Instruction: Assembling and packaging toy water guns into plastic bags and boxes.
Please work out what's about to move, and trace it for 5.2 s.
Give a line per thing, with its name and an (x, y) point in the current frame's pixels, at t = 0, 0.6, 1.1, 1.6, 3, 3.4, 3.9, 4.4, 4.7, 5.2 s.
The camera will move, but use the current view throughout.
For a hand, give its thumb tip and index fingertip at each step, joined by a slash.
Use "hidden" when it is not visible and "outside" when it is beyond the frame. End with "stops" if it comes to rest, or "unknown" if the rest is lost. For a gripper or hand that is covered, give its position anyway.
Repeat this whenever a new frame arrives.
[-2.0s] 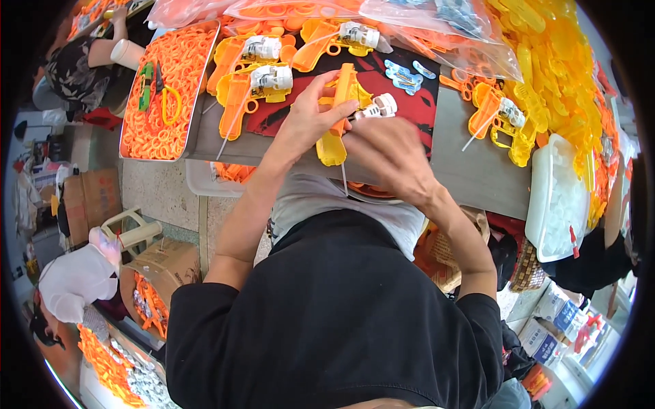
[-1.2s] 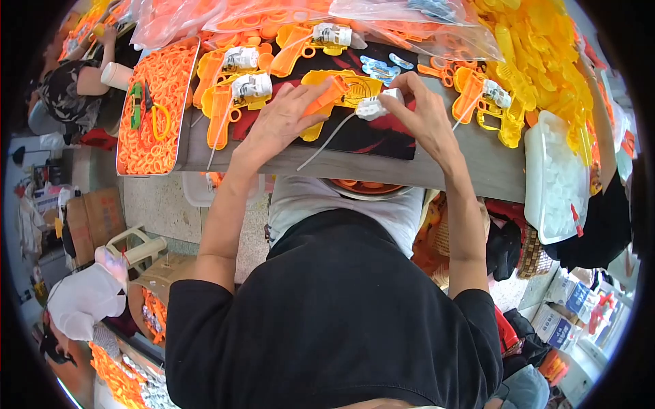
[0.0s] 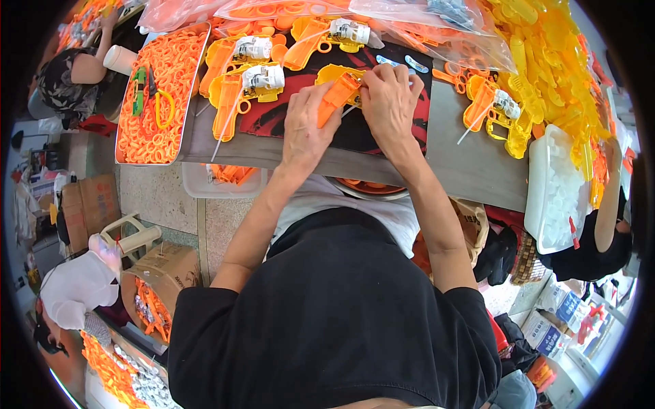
yellow toy gun shell: (340, 78) (343, 80) (357, 88) (361, 92) (369, 97) (373, 93) (375, 97) (375, 95) (377, 94) (368, 94)
orange gun grip insert: (338, 97) (341, 99) (339, 96) (339, 93) (324, 122) (324, 118) (324, 114) (325, 109) (325, 109) (319, 112)
white pump motor with tube: hidden hidden (387, 97) (396, 101) (351, 78) (355, 82) (360, 78) (374, 70) (378, 76) (379, 76)
left hand: (338, 113)/(332, 86) (341, 114)/(336, 86) (338, 113)/(334, 86) (337, 114)/(339, 100) (355, 95)/(359, 64) (356, 97)/(363, 68) (358, 97)/(365, 69) (362, 86)/(376, 62) (362, 89)/(379, 70) (360, 87)/(377, 63)
right hand: (368, 87)/(370, 83) (368, 87)/(363, 76) (383, 101)/(384, 83) (399, 117)/(406, 92) (377, 108)/(374, 96) (357, 103)/(360, 94) (370, 114)/(395, 80) (367, 114)/(397, 67) (372, 108)/(401, 64) (367, 103)/(401, 61)

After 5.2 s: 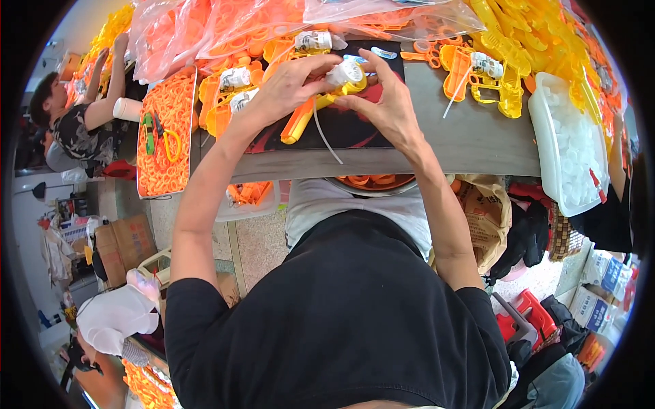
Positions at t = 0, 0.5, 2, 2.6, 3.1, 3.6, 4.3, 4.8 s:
yellow toy gun shell: (340, 92) (344, 101) (328, 94) (326, 86) (335, 91) stops
orange gun grip insert: (299, 120) hidden (320, 119) (320, 121) (321, 128) (314, 120) (322, 99) (316, 94)
white pump motor with tube: (345, 73) (368, 80) (322, 78) (317, 76) (324, 82) (318, 77) (324, 70) (319, 66)
left hand: (330, 87)/(340, 60) (337, 96)/(354, 74) (324, 99)/(316, 94) (335, 94)/(318, 88) (337, 94)/(320, 90) (338, 94)/(326, 82) (334, 96)/(327, 90) (330, 104)/(336, 86)
right hand: (340, 100)/(362, 52) (350, 111)/(366, 66) (337, 121)/(337, 106) (346, 126)/(333, 107) (342, 131)/(334, 109) (353, 98)/(343, 75) (349, 101)/(341, 78) (346, 95)/(343, 76)

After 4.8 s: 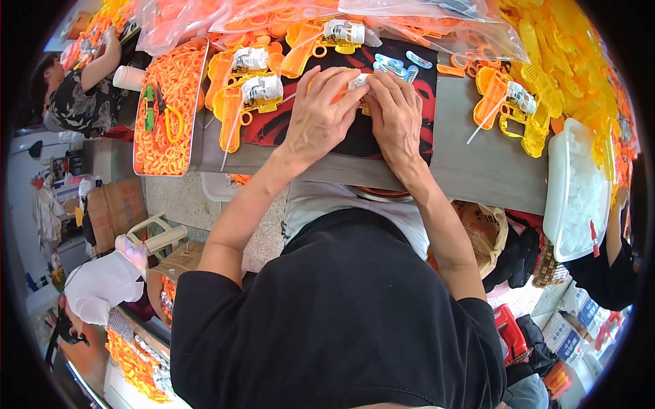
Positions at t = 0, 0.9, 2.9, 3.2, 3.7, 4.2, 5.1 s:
yellow toy gun shell: (356, 96) (483, 192) hidden (522, 163) stops
orange gun grip insert: (339, 95) hidden hidden (518, 174) stops
white pump motor with tube: (359, 82) (501, 188) hidden hidden (542, 168) stops
yellow toy gun shell: hidden hidden outside outside (336, 114) (310, 97) (306, 99)
left hand: (352, 107)/(362, 90) (463, 203)/(493, 178) (337, 152)/(334, 133) (341, 144)/(341, 127) (340, 123)/(326, 91) (269, 180)/(264, 177) (213, 183)/(200, 176)
right hand: (369, 99)/(371, 79) (534, 170)/(541, 165) outside unknown

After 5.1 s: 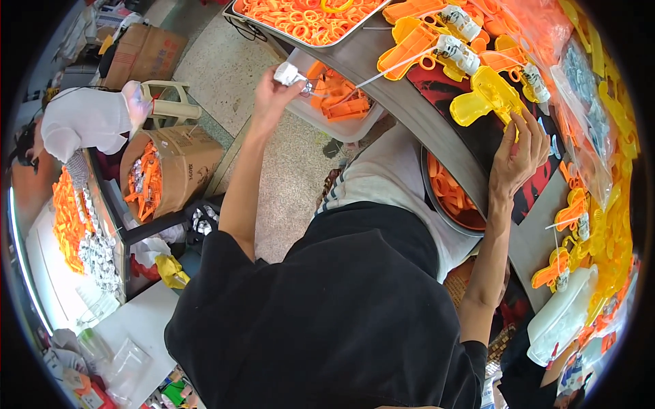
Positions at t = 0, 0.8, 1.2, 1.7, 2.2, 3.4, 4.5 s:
yellow toy gun shell: (487, 97) (504, 107) (504, 107) (504, 107) (499, 115) (498, 121) (514, 124)
orange gun grip insert: hidden (404, 145) (499, 209) (523, 165) (552, 199) (546, 204) (535, 144)
white pump motor with tube: (291, 77) (440, 169) (518, 223) (574, 241) (523, 185) (520, 161) (520, 161)
left hand: (302, 84)/(291, 69) (422, 163)/(443, 142) (501, 186)/(522, 156) (549, 113)/(557, 94) (487, 104)/(497, 82) (494, 112)/(504, 97) (511, 124)/(501, 105)
right hand: (510, 121)/(514, 111) (469, 140)/(445, 139) (516, 171)/(518, 124) (584, 208)/(579, 199) (511, 150)/(511, 150) (498, 140)/(504, 150) (505, 176)/(514, 158)

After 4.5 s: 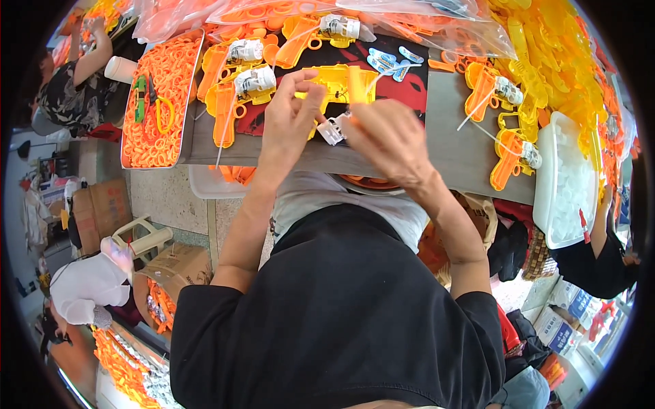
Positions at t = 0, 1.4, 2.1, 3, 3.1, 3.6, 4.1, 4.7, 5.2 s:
yellow toy gun shell: (336, 86) (339, 75) (342, 78) (354, 87) (359, 90) (361, 97) (360, 98) (360, 98) (365, 91)
orange gun grip insert: (357, 87) (324, 90) (321, 88) (338, 87) (338, 85) (332, 90) (310, 121) (314, 125) (316, 127)
white pump motor with tube: (335, 129) (335, 129) (335, 129) (368, 113) (376, 110) (381, 91) (355, 68) (359, 76) (361, 72)
left hand: (329, 91)/(319, 80) (324, 108)/(321, 79) (323, 104)/(318, 76) (348, 96)/(350, 79) (353, 103)/(352, 89) (350, 103)/(349, 91) (354, 87)/(355, 55) stops
right hand: (358, 136)/(339, 121) (353, 82)/(351, 71) (360, 73)/(355, 71) (381, 124)/(362, 99) (386, 122)/(370, 95) (400, 69)/(391, 91) (394, 87)/(399, 82) (360, 140)/(368, 135) (359, 98)/(361, 90)

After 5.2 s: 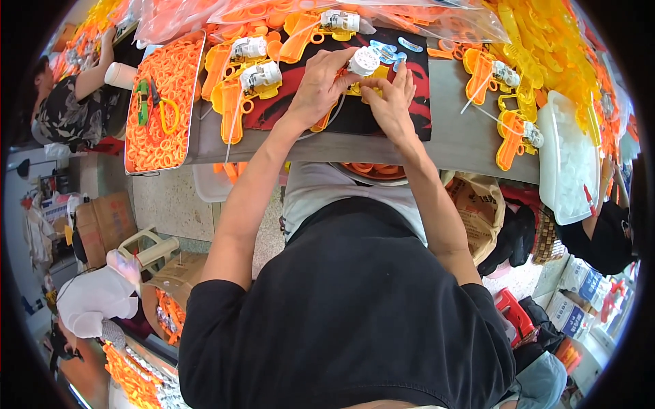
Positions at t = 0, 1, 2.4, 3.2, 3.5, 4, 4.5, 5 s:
yellow toy gun shell: (366, 82) (366, 83) (362, 78) (364, 77) (362, 77) (360, 83) (365, 91) (346, 76)
orange gun grip insert: (322, 119) (322, 119) (320, 105) (320, 105) (315, 107) (316, 113) (344, 90) (338, 81)
white pump motor with tube: (363, 61) (363, 63) (370, 59) (369, 58) (369, 58) (373, 64) (367, 81) (368, 80)
left hand: (357, 78)/(356, 50) (357, 78)/(356, 49) (356, 71)/(369, 49) (353, 70)/(362, 49) (354, 69)/(361, 48) (355, 73)/(366, 54) (358, 88)/(349, 79) (356, 107)/(361, 95)
right hand: (361, 90)/(362, 83) (353, 97)/(354, 81) (362, 93)/(383, 43) (361, 92)/(382, 43) (356, 91)/(381, 44) (358, 97)/(381, 45) (376, 113)/(373, 80) (369, 93)/(374, 80)

